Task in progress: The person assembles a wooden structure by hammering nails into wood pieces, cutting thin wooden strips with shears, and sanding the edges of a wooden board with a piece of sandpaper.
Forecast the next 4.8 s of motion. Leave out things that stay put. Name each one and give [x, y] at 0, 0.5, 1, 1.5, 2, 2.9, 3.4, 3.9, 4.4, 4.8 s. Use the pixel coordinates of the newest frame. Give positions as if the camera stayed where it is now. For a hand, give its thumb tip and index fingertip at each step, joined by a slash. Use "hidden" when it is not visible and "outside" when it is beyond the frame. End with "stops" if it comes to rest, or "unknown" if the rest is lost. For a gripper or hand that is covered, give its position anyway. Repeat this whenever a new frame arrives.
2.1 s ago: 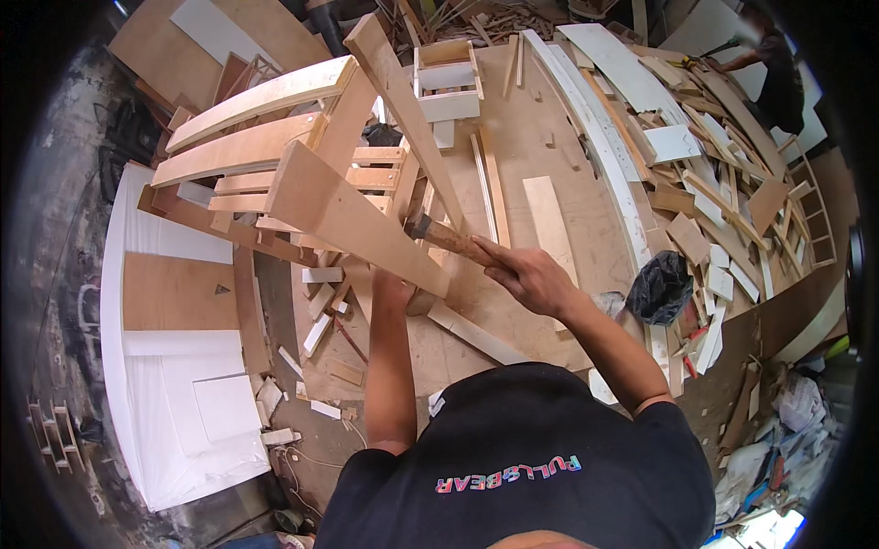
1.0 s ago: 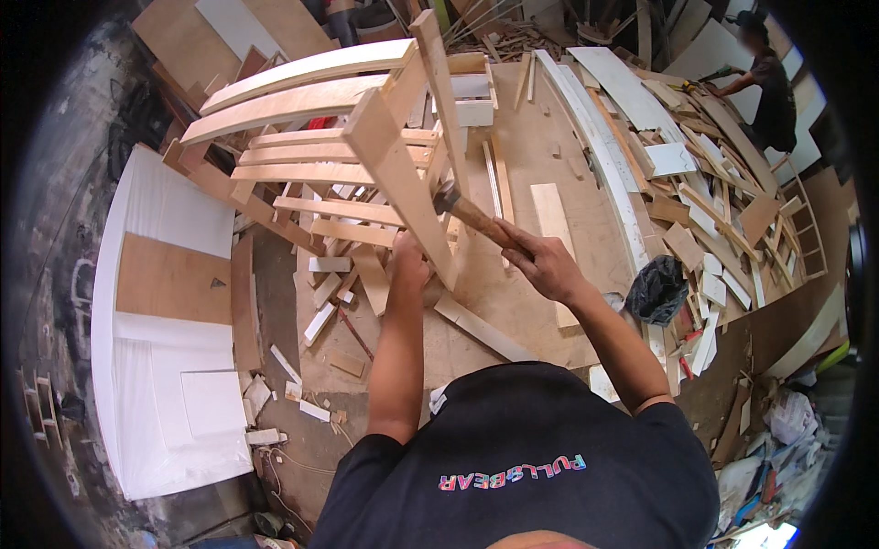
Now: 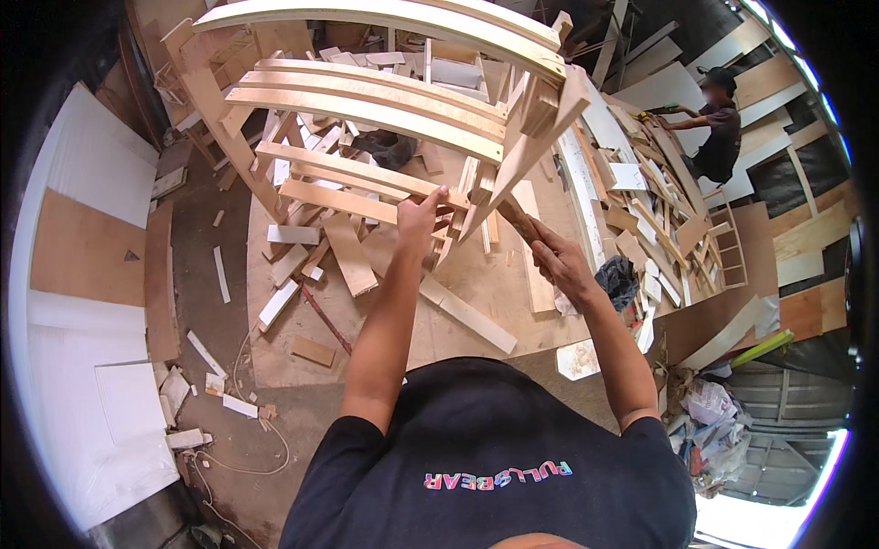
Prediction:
wooden-handled hammer: [519, 222] [517, 223] [507, 306] [433, 220] [447, 220] [383, 290] [383, 328] [391, 336] stops
left hand: [446, 188]/[443, 192] [450, 194]/[447, 199] [442, 194]/[435, 219] [391, 179]/[389, 163] [394, 182]/[395, 168] [344, 209]/[349, 183] [293, 333]/[292, 324] [253, 169]/[251, 150] [274, 178]/[282, 151] [276, 179]/[283, 153]
right hand: [533, 243]/[528, 220] [535, 247]/[535, 225] [507, 340]/[519, 318] [432, 278]/[456, 234] [439, 267]/[469, 232] [391, 331]/[401, 299] [400, 354]/[399, 330] [301, 189]/[307, 182] [295, 149]/[294, 149] [295, 155]/[294, 155]

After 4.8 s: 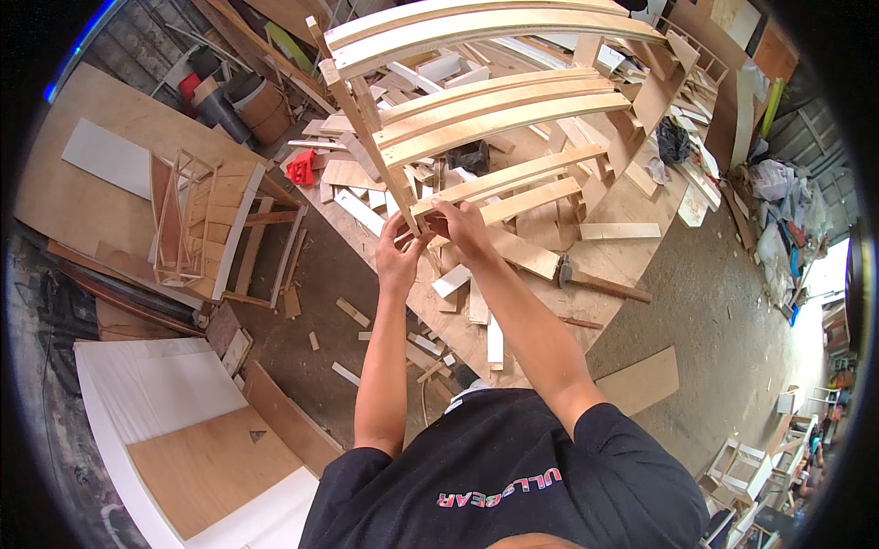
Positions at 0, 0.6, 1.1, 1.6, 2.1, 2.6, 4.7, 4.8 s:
left hand: [431, 234]/[410, 212] [430, 238]/[410, 214] [428, 239]/[409, 215] [386, 230]/[395, 216] [388, 218]/[392, 212] [392, 215]/[394, 211] [401, 203]/[406, 206] [399, 202]/[405, 205]
right hand: [436, 201]/[428, 204] [436, 200]/[425, 206] [437, 201]/[426, 208] [435, 203]/[427, 207] [433, 203]/[426, 217] [431, 206]/[428, 214] [441, 205]/[436, 210] [449, 211]/[445, 215]

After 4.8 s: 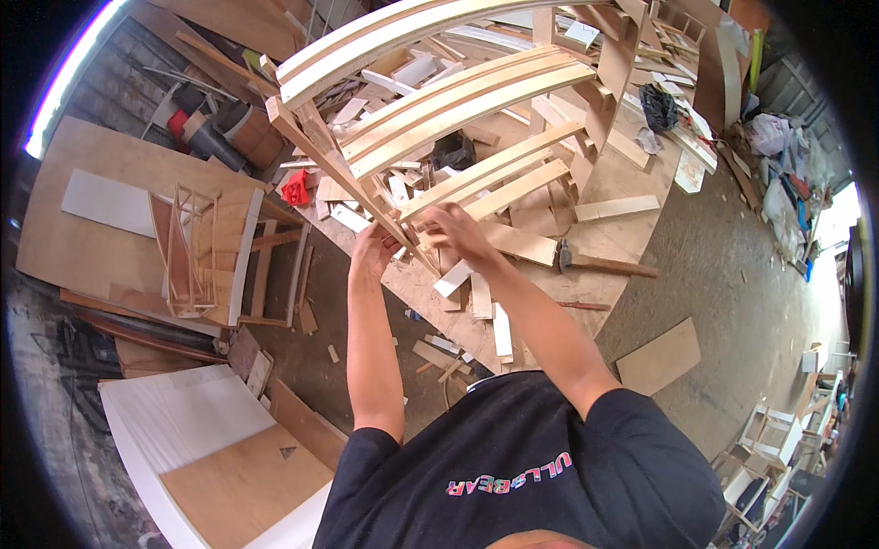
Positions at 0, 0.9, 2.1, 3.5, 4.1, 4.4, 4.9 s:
wooden-handled hammer: [604, 265] [541, 259] [447, 181] [462, 244] [454, 250] [453, 250] [444, 249]
left hand: [391, 207]/[398, 209] [365, 225]/[362, 207] [354, 186]/[337, 174] [358, 188]/[337, 170] [356, 186]/[336, 168] stops
right hand: [440, 210]/[437, 213] [567, 278]/[566, 259] [474, 189]/[443, 183] [454, 235]/[460, 257] [448, 229]/[454, 260] [446, 226]/[451, 259] [430, 224]/[439, 260]

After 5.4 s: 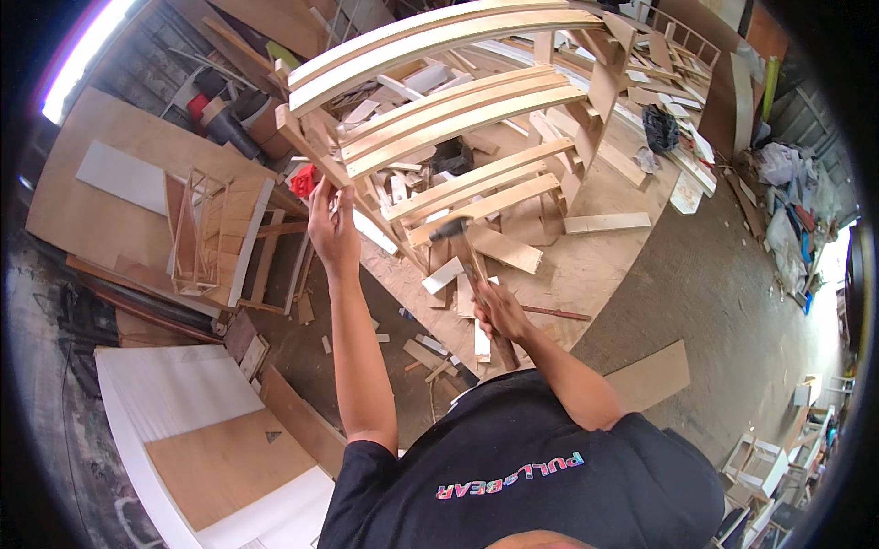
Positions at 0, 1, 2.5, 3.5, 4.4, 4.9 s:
wooden-handled hammer: [479, 285] [552, 288] [561, 290] stops
narrow plywood strip: hidden [564, 156] [535, 122] [670, 203] [688, 277] [691, 303]
left hand: [350, 188]/[333, 175] [547, 327]/[536, 318] [591, 234]/[584, 232] [639, 216]/[628, 218] [648, 307]/[628, 317] [652, 330]/[643, 351]
right hand: [480, 279]/[474, 299] [575, 303]/[565, 281] [553, 174]/[554, 167] [704, 237]/[695, 239] [688, 229]/[674, 240] [671, 258]/[657, 264]

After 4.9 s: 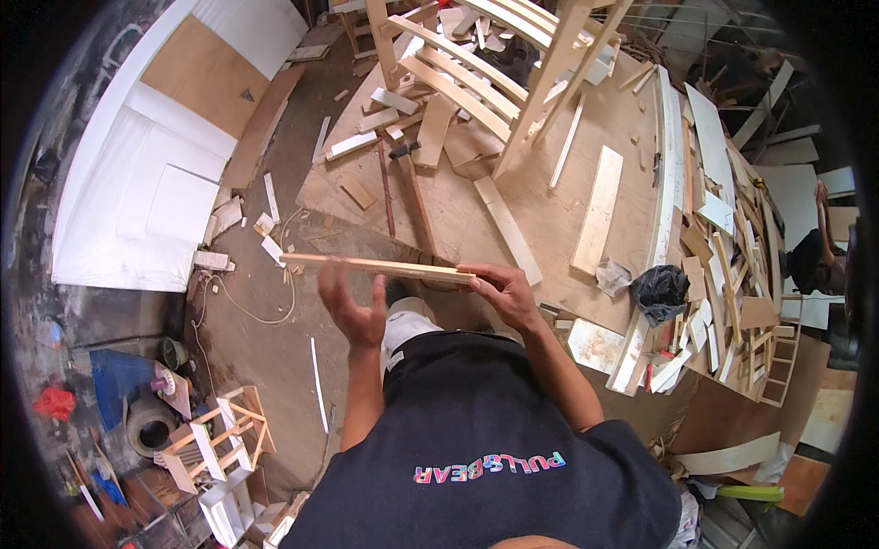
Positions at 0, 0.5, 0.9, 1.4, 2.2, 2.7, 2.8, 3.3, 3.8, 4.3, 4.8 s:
wooden-handled hammer: [416, 199] [415, 193] [426, 192] [500, 272] [505, 266] [499, 267] [503, 266] [498, 261] stops
narrow plywood strip: [380, 268] [315, 255] [311, 241] [377, 243] [412, 244] stops
left hand: [376, 276]/[341, 258] [356, 249]/[352, 251] [355, 238]/[355, 235] [422, 251]/[424, 242] [448, 253]/[464, 241] stops
right hand: [470, 281]/[460, 269] [421, 229]/[430, 216] [422, 219]/[438, 205] [495, 301]/[497, 305] [498, 300]/[515, 274] [492, 299]/[507, 272] stops

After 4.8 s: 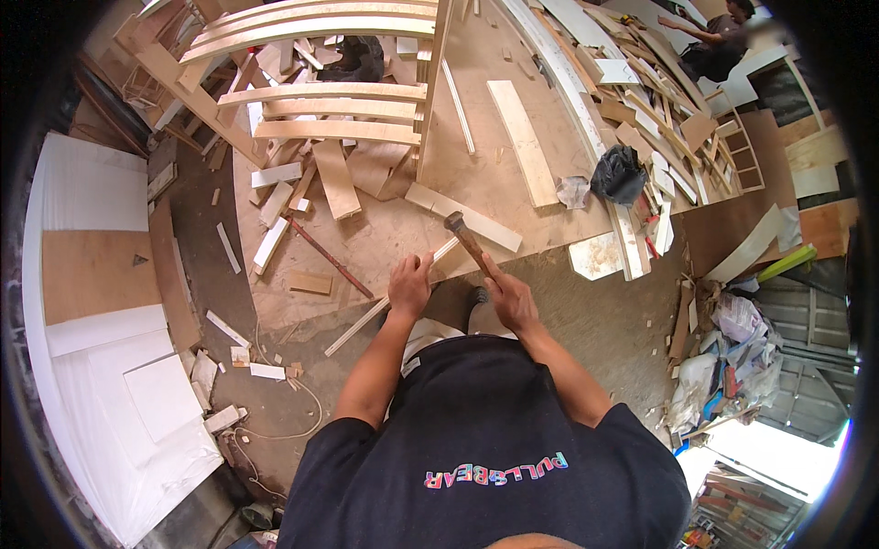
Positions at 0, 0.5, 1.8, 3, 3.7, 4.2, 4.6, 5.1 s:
wooden-handled hammer: [472, 248] [473, 247] [415, 237] [420, 245] stops
narrow plywood strip: [393, 295] [392, 294] [338, 294] [318, 324] [411, 282] [530, 249] [591, 228] [584, 211]
left hand: [426, 272]/[431, 253] [425, 271]/[432, 254] [343, 295]/[329, 277] [321, 328]/[312, 317] [410, 297]/[410, 275] [519, 270]/[509, 274] [582, 247]/[577, 259] [579, 233]/[578, 239]
right hand: [489, 283]/[487, 253] [487, 280]/[485, 249] [430, 247]/[414, 228] [386, 262]/[384, 250] [426, 272]/[422, 262] [569, 232]/[562, 225] [637, 248]/[639, 234] [655, 228]/[653, 231]

